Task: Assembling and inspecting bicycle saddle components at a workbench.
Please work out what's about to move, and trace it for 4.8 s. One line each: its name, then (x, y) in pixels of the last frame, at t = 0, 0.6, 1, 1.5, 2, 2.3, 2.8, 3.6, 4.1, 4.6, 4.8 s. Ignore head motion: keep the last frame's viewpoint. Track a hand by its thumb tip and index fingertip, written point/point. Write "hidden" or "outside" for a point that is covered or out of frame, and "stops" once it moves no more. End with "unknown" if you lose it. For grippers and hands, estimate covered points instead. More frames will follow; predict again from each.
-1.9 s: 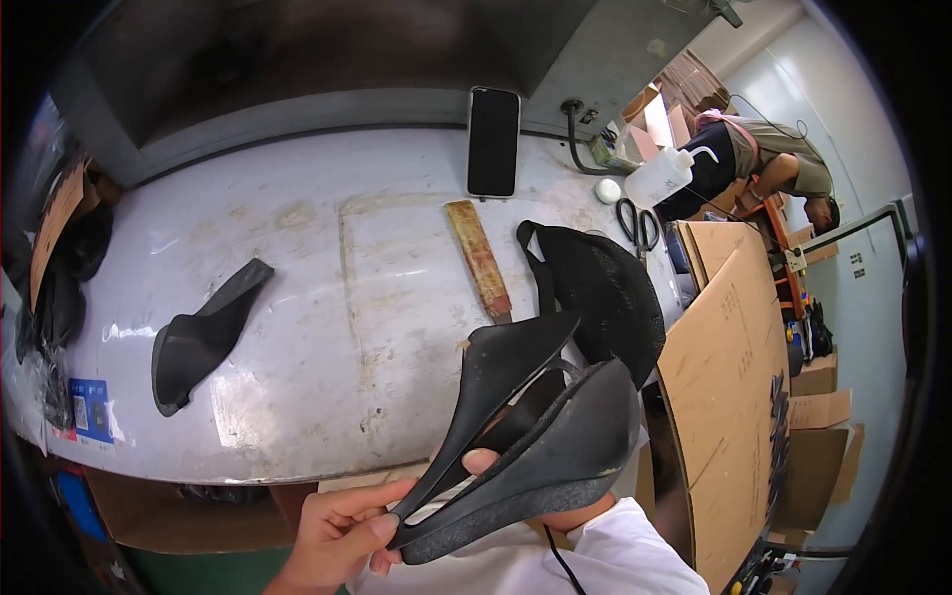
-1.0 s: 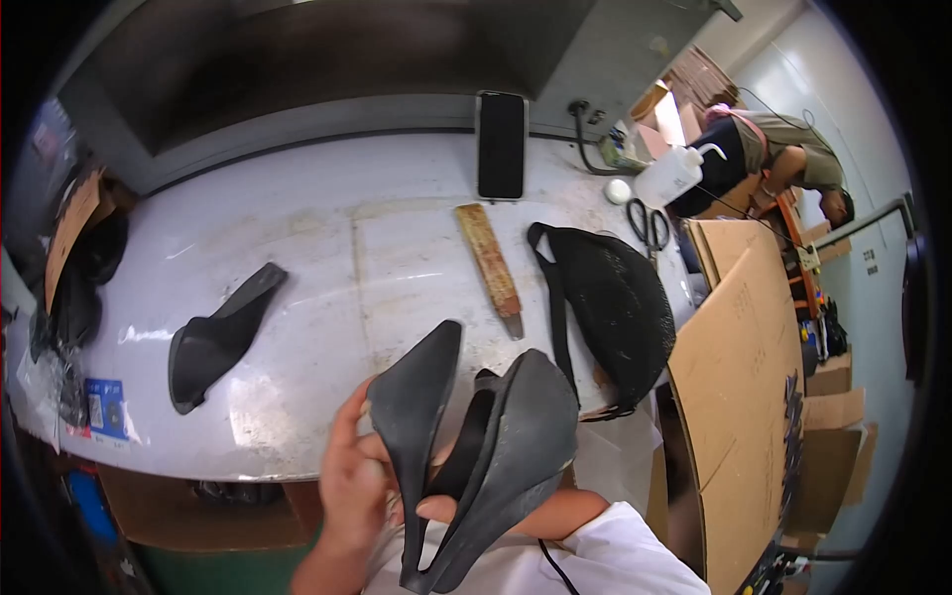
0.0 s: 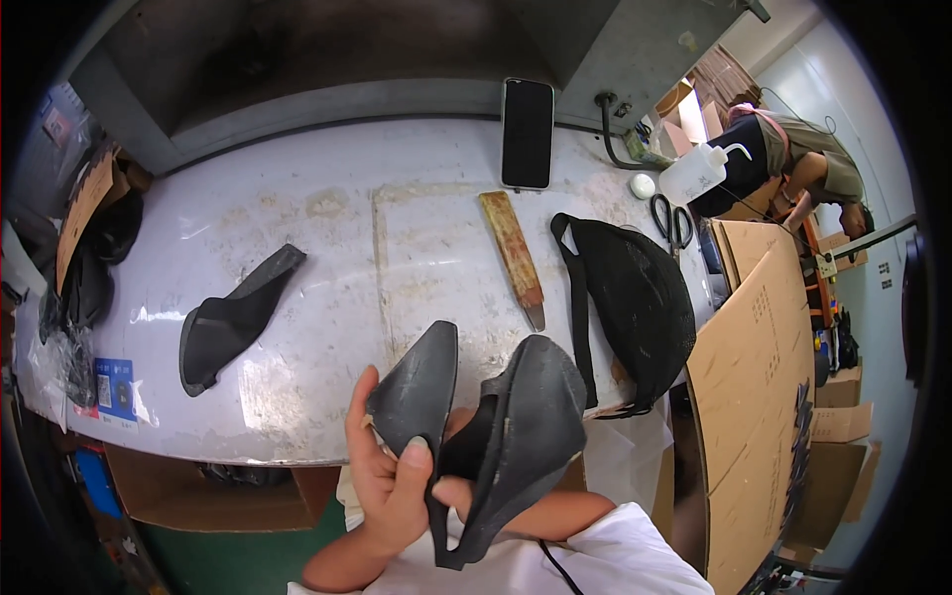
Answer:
black saddle cover with cutout: (479, 431) (480, 505) (455, 502) (461, 519) (482, 480) (464, 449) (467, 470) (486, 473) (516, 458) (489, 512) (492, 523)
left hand: (426, 443)/(372, 376) (430, 489)/(417, 411) (458, 506)/(459, 421) (477, 528)/(467, 479) (459, 504)/(444, 434) (437, 486)/(326, 390) (463, 511)/(377, 441) (411, 518)/(377, 422) (451, 526)/(451, 435) (464, 527)/(489, 467) (461, 528)/(489, 477)
right hand: (525, 513)/(516, 488) (492, 464)/(499, 450) (467, 508)/(476, 499) (481, 525)/(489, 495) (470, 506)/(498, 417) (537, 436)/(526, 417) (473, 505)/(482, 495) (477, 442)/(453, 435) (541, 442)/(527, 444) (484, 472)/(488, 466) (486, 486)/(490, 476)

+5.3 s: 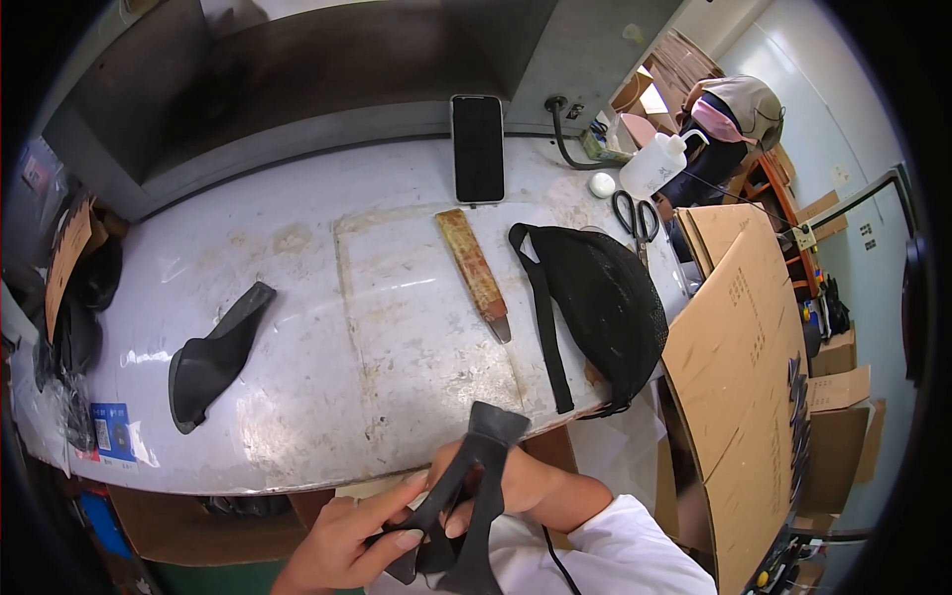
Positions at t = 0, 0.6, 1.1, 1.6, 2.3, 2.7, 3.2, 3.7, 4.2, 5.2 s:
black saddle cover with cutout: (464, 509) (470, 512) (463, 494) (464, 490) (464, 485) (445, 469) (445, 469) (436, 460) (402, 404) (342, 387)
left hand: (417, 539)/(419, 476) (432, 536)/(437, 491) (421, 537)/(412, 476) (423, 539)/(421, 479) (433, 541)/(398, 457) (406, 511)/(387, 445) (408, 505)/(386, 443) (421, 511)/(396, 447) (377, 461)/(323, 402) (346, 443)/(287, 396)
right hand: (445, 529)/(434, 491) (463, 476)/(447, 471) (466, 537)/(420, 507) (448, 530)/(417, 508) (450, 541)/(401, 472) (435, 539)/(389, 458) (434, 535)/(391, 481) (426, 483)/(423, 375) (432, 489)/(437, 525) (432, 573)/(399, 475)

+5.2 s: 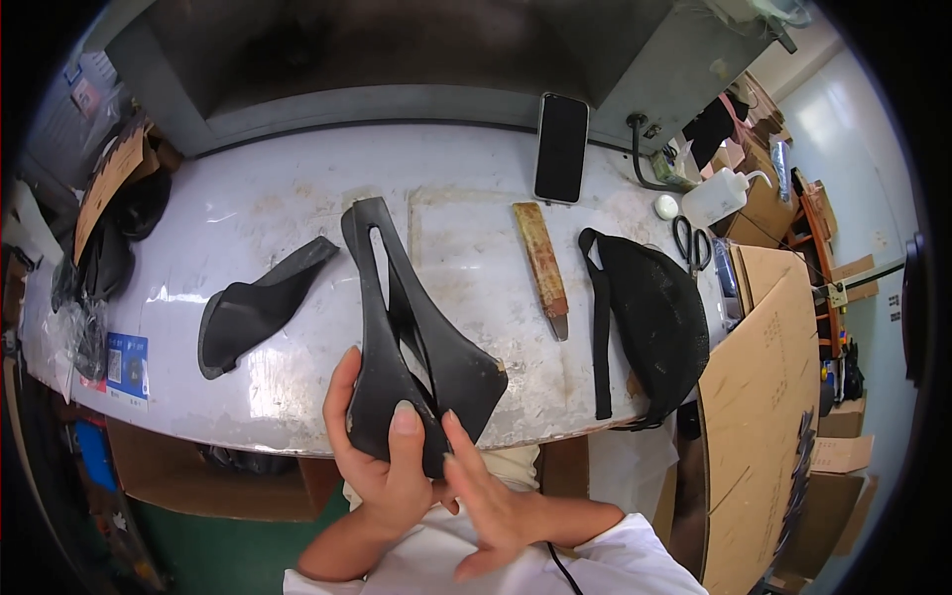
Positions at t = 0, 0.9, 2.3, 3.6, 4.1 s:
black saddle cover with cutout: (409, 357) (453, 381) (359, 458) (431, 470) (382, 492)
left hand: (404, 415)/(345, 357) (409, 459)/(350, 414) (431, 495)/(432, 446) (464, 554)/(462, 466) (393, 577)/(433, 544)
right hand: (459, 559)/(451, 454) (483, 494)/(524, 494) (430, 437)/(438, 449) (438, 476)/(442, 478) (515, 447)/(453, 487)

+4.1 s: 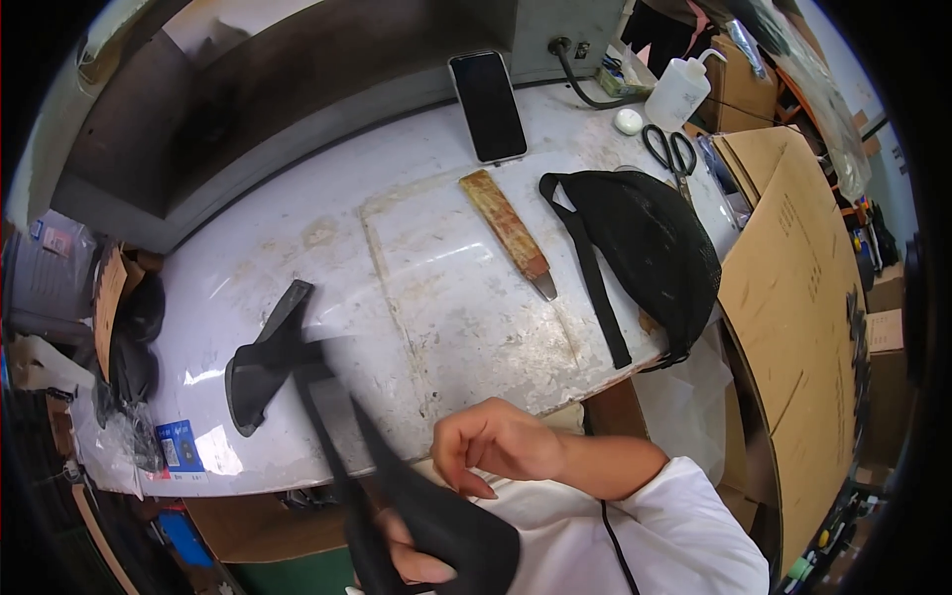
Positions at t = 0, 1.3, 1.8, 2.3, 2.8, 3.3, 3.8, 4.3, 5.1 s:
black saddle cover with cutout: (402, 498) (416, 472) (441, 497) (432, 499) (428, 476) (339, 412) (319, 437) (461, 490) (467, 456)
left hand: (426, 576)/(463, 538) (366, 440)/(409, 401) (415, 452)/(412, 418) (410, 468)/(413, 435) (382, 447)/(416, 416) (416, 450)/(400, 414) (388, 471)/(363, 426) (397, 438)/(420, 417) (425, 427)/(427, 415)
right hand: (495, 435)/(459, 482) (428, 410)/(442, 411) (422, 405)/(441, 421) (425, 416)/(432, 445) (469, 469)/(464, 491) (486, 422)/(472, 393) (464, 461)/(476, 418) (492, 395)/(492, 345) (465, 398)/(461, 378)

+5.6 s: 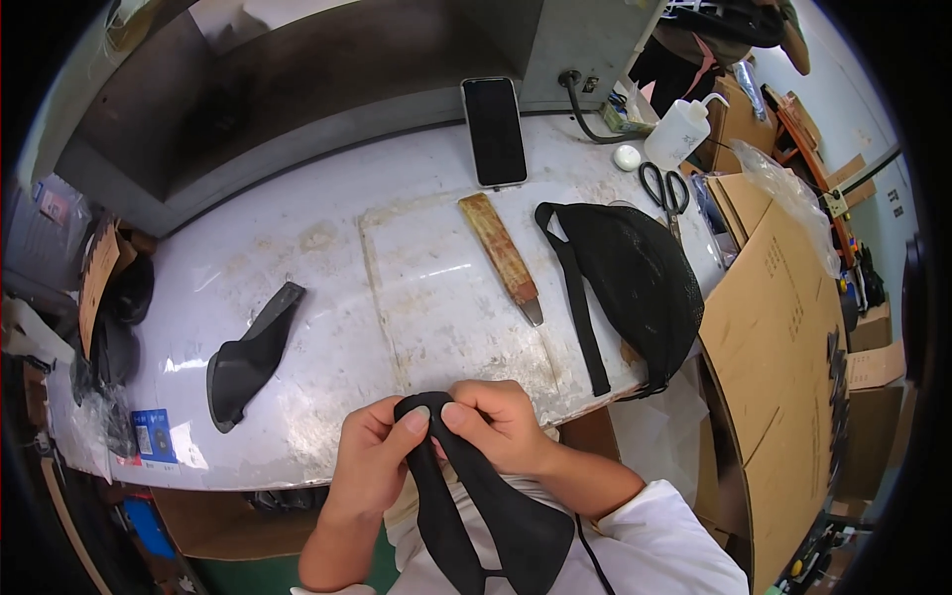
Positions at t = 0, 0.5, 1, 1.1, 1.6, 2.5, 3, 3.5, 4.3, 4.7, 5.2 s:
black saddle cover with cutout: (479, 498) (360, 227) (312, 68) stops
black saddle cover with cutout: (213, 116) (222, 110) (226, 108) (233, 111) (312, 418) (441, 494) (461, 513) (457, 503) (447, 501) (430, 498) (424, 504)
left hand: (416, 409)/(433, 415) (278, 89)/(277, 63) (237, 146)/(215, 134) (247, 167)/(232, 150) (215, 402)/(185, 367) (440, 490)/(431, 478) (417, 482)/(410, 456) (401, 453)/(401, 433) (395, 457)/(387, 439) (366, 449)/(363, 432) (343, 450)/(343, 428)
right hand: (447, 407)/(451, 426) (540, 379)/(523, 386) (521, 386)/(515, 388) (519, 384)/(514, 387) (516, 375)/(510, 389) (418, 451)/(447, 468) (417, 439)/(437, 455) (427, 448)/(445, 465) (449, 519)/(466, 518) (478, 535)/(486, 525) (469, 508)/(484, 510)

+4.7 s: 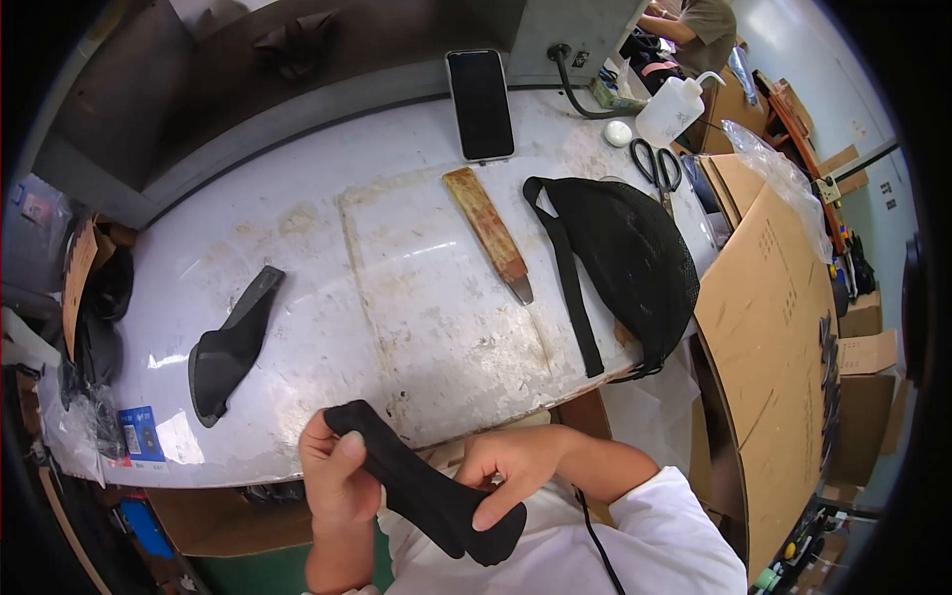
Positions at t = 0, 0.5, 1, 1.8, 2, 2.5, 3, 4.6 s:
black saddle cover with cutout: (424, 488) (419, 495) (431, 475) (436, 514) (439, 503) (432, 496) (370, 425) (295, 416)
left hand: (356, 439)/(352, 422) (332, 442)/(331, 418) (389, 450)/(396, 461) (408, 450)/(408, 467) (410, 457)/(403, 466) (409, 452)/(427, 466) (374, 455)/(348, 422) (421, 478)/(406, 463)
right hand: (476, 526)/(483, 514) (466, 499)/(481, 499) (432, 470)/(425, 448) (439, 462)/(418, 451) (438, 438)/(411, 432) (431, 421)/(412, 413) (423, 470)/(380, 416) (427, 423)/(413, 384)

